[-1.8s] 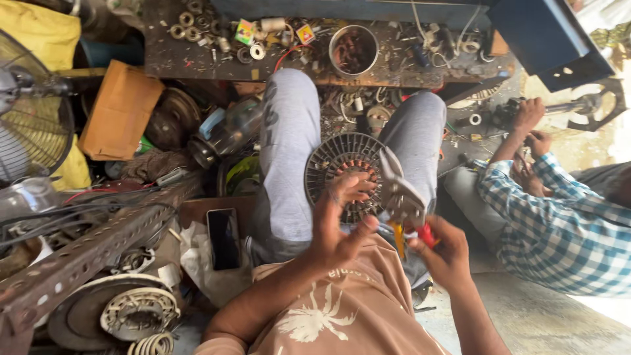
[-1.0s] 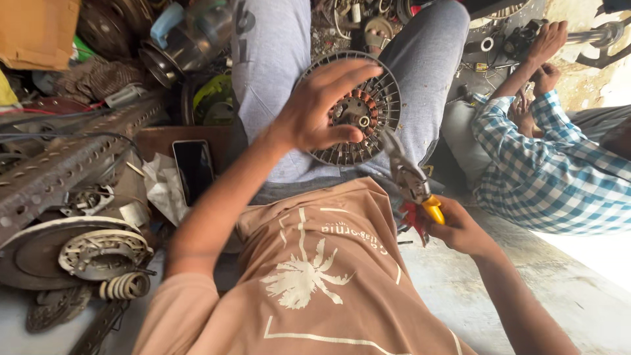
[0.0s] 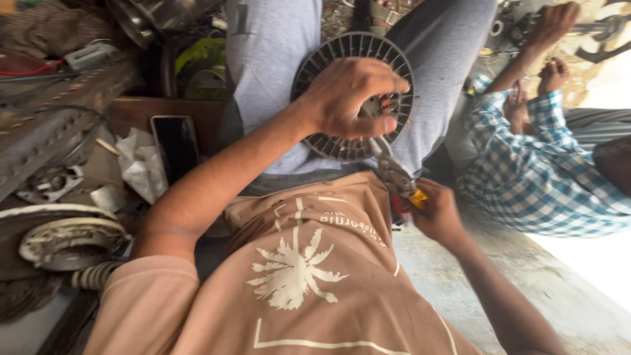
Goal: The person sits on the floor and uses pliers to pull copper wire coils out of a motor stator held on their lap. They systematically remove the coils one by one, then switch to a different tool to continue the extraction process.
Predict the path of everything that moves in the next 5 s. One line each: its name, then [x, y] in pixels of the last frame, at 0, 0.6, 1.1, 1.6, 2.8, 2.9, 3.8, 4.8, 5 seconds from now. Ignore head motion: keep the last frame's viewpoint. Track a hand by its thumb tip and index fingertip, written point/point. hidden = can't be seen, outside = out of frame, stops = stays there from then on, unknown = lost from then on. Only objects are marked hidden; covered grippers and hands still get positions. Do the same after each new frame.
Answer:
metal snips with red and yellow handles: [398, 179] [403, 183] [388, 175] [397, 180] [386, 179] [387, 175] [386, 166] [386, 168] [390, 174]
stator with shaft and cut copper coils: [363, 104] [359, 95] [360, 71] [359, 81] [361, 70] [360, 65] [362, 71] [363, 89] [358, 95]
left hand: [392, 127]/[400, 87] [389, 121]/[396, 81] [392, 130]/[397, 73] [390, 116]/[395, 71] [392, 123]/[395, 70] [389, 124]/[395, 68] [389, 119]/[393, 71] [385, 122]/[393, 74] [384, 124]/[394, 83]
right hand: [414, 204]/[406, 191] [400, 212]/[395, 206] [374, 196]/[386, 201] [399, 203]/[402, 199] [379, 185]/[393, 181] [380, 181]/[392, 176] [377, 177]/[392, 177] [379, 188]/[392, 185] [389, 199]/[405, 183]

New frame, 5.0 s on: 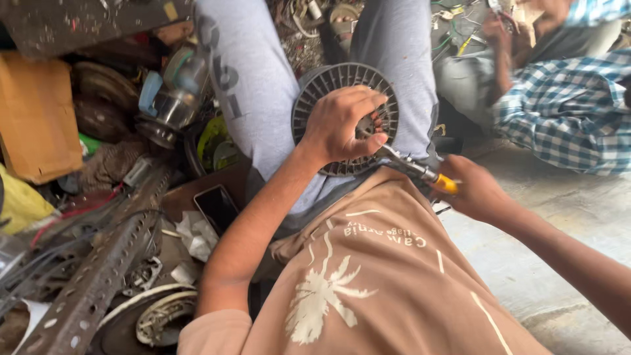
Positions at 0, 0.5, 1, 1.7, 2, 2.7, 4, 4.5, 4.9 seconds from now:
left hand: [386, 136]/[382, 99] [382, 137]/[380, 99] [386, 140]/[380, 98] [382, 135]/[378, 100] [377, 135]/[376, 100] [386, 137]/[381, 94] [375, 142]/[369, 97] [375, 144]/[364, 99] [366, 136]/[370, 95]
right hand: [427, 192]/[436, 171] [423, 186]/[420, 168] [412, 192]/[427, 187] [423, 190]/[424, 184] [420, 189]/[424, 186] [401, 183]/[411, 178] [417, 188]/[416, 179] [417, 193]/[423, 190] [411, 187]/[424, 181]

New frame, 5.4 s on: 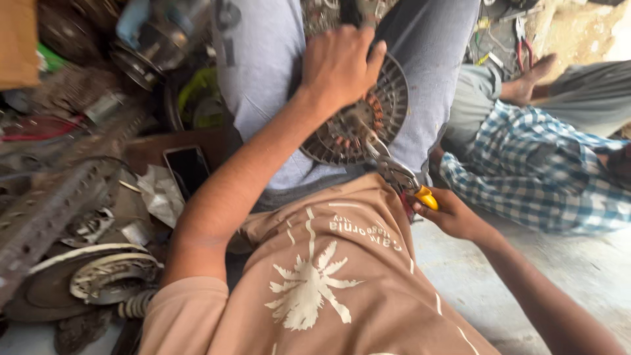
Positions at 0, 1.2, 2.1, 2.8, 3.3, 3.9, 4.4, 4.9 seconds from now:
metal snips with red and yellow handles: [400, 177] [415, 173] [419, 163] [412, 174] [412, 165] [405, 161] [429, 177] [418, 175]
stator with shaft and cut copper coils: [353, 120] [357, 122] [355, 123] [358, 122] [353, 122] [362, 127] [363, 134] [366, 124]
left hand: [384, 41]/[366, 35] [356, 157]/[384, 76] [349, 149]/[382, 88] [360, 147]/[392, 89] [357, 149]/[384, 82] [366, 150]/[394, 85] [351, 171]/[393, 83] [377, 160]/[391, 86]
right hand: [414, 209]/[408, 200] [433, 192]/[428, 182] [432, 186]/[420, 179] [403, 183]/[418, 183] [411, 184]/[415, 180] [399, 163]/[409, 164] [425, 202]/[425, 190] [424, 201]/[437, 204]

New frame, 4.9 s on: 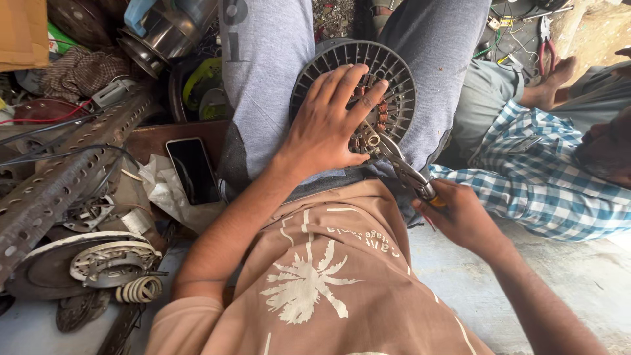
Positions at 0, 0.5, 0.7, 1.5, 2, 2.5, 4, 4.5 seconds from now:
metal snips with red and yellow handles: [410, 176] [395, 167] [409, 174] [397, 177] [398, 183] [402, 180] [392, 182] [387, 186]
stator with shaft and cut copper coils: [359, 119] [353, 124] [358, 126] [346, 121] [347, 124] [347, 124] [349, 130] [349, 129]
left hand: [368, 158]/[384, 81] [362, 154]/[396, 97] [365, 156]/[388, 89] [352, 150]/[381, 92] [350, 143]/[378, 84] [347, 149]/[375, 86] [354, 158]/[380, 95] [347, 159]/[382, 100]
right hand: [414, 203]/[428, 207] [395, 177]/[404, 176] [413, 198]/[421, 195] [406, 209]/[393, 195] [387, 196]/[400, 191] [398, 204]/[397, 197] [400, 203]/[412, 190] [382, 209]/[389, 207]

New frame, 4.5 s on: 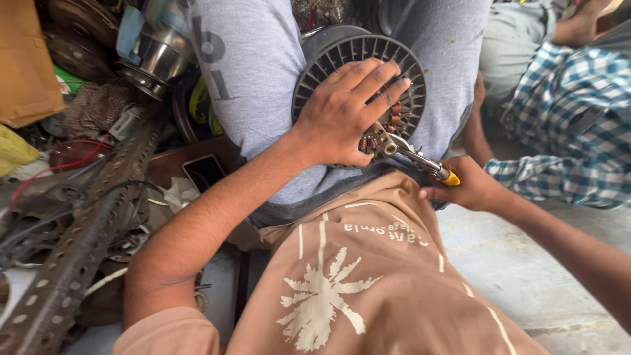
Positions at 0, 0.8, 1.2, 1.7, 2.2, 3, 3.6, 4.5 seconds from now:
metal snips with red and yellow handles: [424, 164] [426, 181] [427, 186] [414, 173] [402, 176] [405, 180] [409, 189] [526, 127]
stator with shaft and cut copper coils: [373, 119] [374, 143] [375, 141] [366, 124] [363, 121] [357, 139] [376, 169] [536, 56]
left hand: [376, 149]/[405, 81] [374, 159]/[403, 88] [372, 156]/[395, 88] [364, 155]/[400, 92] [361, 145]/[400, 94] [362, 156]/[393, 93] [368, 181]/[394, 101] [265, 128]/[274, 59]
right hand: [422, 190]/[430, 186] [432, 201]/[445, 185] [437, 213]/[444, 203] [416, 201]/[416, 194] [393, 187]/[410, 194] [393, 192]/[410, 193] [395, 186]/[407, 183] [485, 140]/[482, 153]

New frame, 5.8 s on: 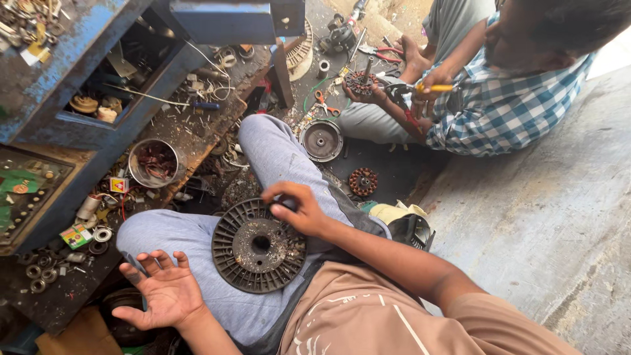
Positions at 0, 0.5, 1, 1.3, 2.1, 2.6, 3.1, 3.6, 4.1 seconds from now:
stator with shaft and intact copper coils: [363, 181] [363, 181] [363, 181] [363, 181] [363, 181] [363, 181] [362, 158] [357, 165] [366, 112]
left hand: [115, 314]/[133, 271] [119, 306]/[133, 271] [119, 306]/[131, 271] [123, 306]/[133, 272] [129, 304]/[137, 272] [127, 311]/[136, 279] [116, 323]/[114, 284] [116, 291]/[135, 242] [132, 291]/[133, 248]
right hand: [273, 208]/[268, 199] [266, 217]/[259, 202] [266, 218]/[261, 210] [267, 220]/[263, 212] [270, 222]/[267, 213] [283, 209]/[279, 196] [363, 161]/[365, 159] [355, 169]/[356, 158] [396, 129]/[398, 129]

